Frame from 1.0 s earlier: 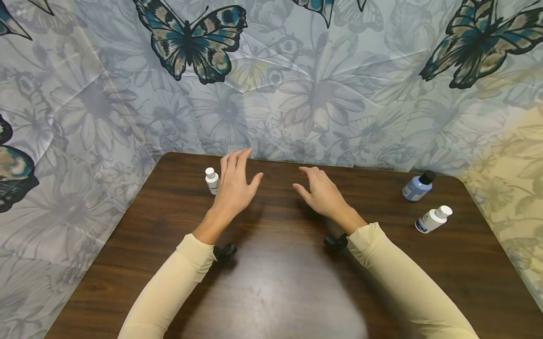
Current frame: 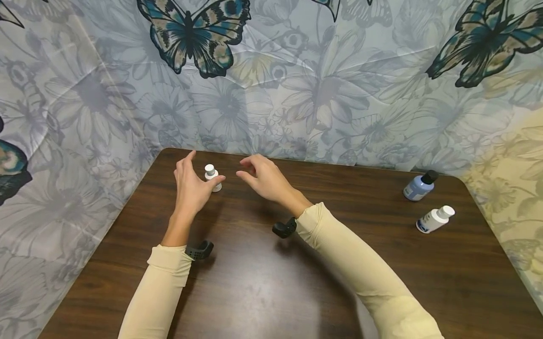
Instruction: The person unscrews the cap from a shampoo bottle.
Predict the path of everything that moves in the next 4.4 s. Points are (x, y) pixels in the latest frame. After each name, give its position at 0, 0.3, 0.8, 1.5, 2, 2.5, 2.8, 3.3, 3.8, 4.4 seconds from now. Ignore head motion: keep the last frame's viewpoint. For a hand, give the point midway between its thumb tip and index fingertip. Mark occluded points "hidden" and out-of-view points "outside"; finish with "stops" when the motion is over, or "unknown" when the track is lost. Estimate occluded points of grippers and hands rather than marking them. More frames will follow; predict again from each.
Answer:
small white bottle: (214, 181) (214, 181) (212, 179) (217, 181) (228, 179) (244, 180) (256, 181) (282, 180) (303, 180) (310, 182)
small white screw cap: (210, 169) (210, 169) (210, 169) (215, 172) (227, 167) (245, 169) (258, 170) (284, 170) (306, 168) (315, 173)
left hand: (215, 163) (214, 168) (217, 175) (224, 178) (236, 177) (252, 179) (265, 180) (291, 183) (313, 182) (321, 184)
right hand: (245, 169) (233, 169) (215, 167) (220, 171) (232, 166) (250, 168) (262, 171) (288, 169) (310, 169) (317, 174)

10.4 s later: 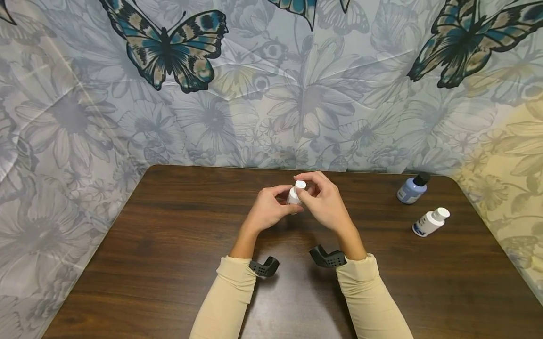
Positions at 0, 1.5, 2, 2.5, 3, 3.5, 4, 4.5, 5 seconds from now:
small white bottle: (295, 196) (298, 198) (296, 198) (283, 192) (261, 181) (246, 179) (239, 175) (239, 179) (239, 180)
small white screw cap: (300, 185) (304, 185) (304, 184) (307, 181) (302, 184) (287, 187) (267, 188) stops
left hand: (309, 200) (311, 203) (308, 203) (296, 195) (273, 182) (258, 178) (250, 175) (247, 180) (248, 182)
right hand: (303, 184) (304, 187) (307, 183) (311, 180) (304, 183) (292, 186) (272, 190) stops

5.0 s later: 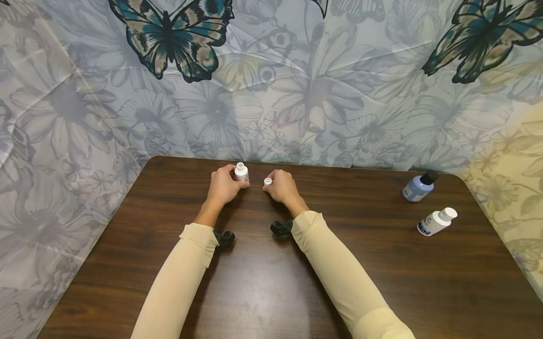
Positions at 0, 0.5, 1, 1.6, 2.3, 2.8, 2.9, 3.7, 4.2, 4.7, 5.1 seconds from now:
white shampoo bottle with dark blue label: (436, 222) (436, 222) (436, 222) (436, 222) (436, 222) (436, 222) (436, 222) (436, 222) (446, 223) stops
left hand: (251, 176) (250, 179) (244, 181) (266, 198) (334, 205) (375, 206) (384, 206) (441, 217) (450, 222) (461, 225) (458, 224)
right hand: (273, 185) (273, 186) (282, 185) (321, 192) (410, 186) (475, 190) (474, 193) (474, 211) (460, 211) (455, 213) (456, 212)

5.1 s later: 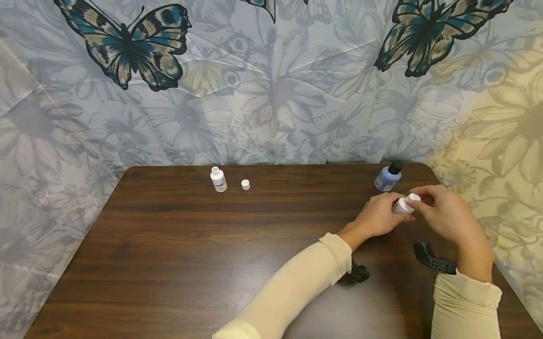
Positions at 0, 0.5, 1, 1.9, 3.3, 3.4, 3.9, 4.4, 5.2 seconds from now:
white shampoo bottle with dark blue label: (403, 205) (386, 202) (362, 196) (304, 182) (282, 184) stops
left hand: (421, 210) (406, 206) (384, 203) (329, 184) (308, 188) (308, 188) (309, 188) (311, 195) (312, 193)
right hand: (417, 198) (406, 194) (381, 187) (324, 170) (300, 174) stops

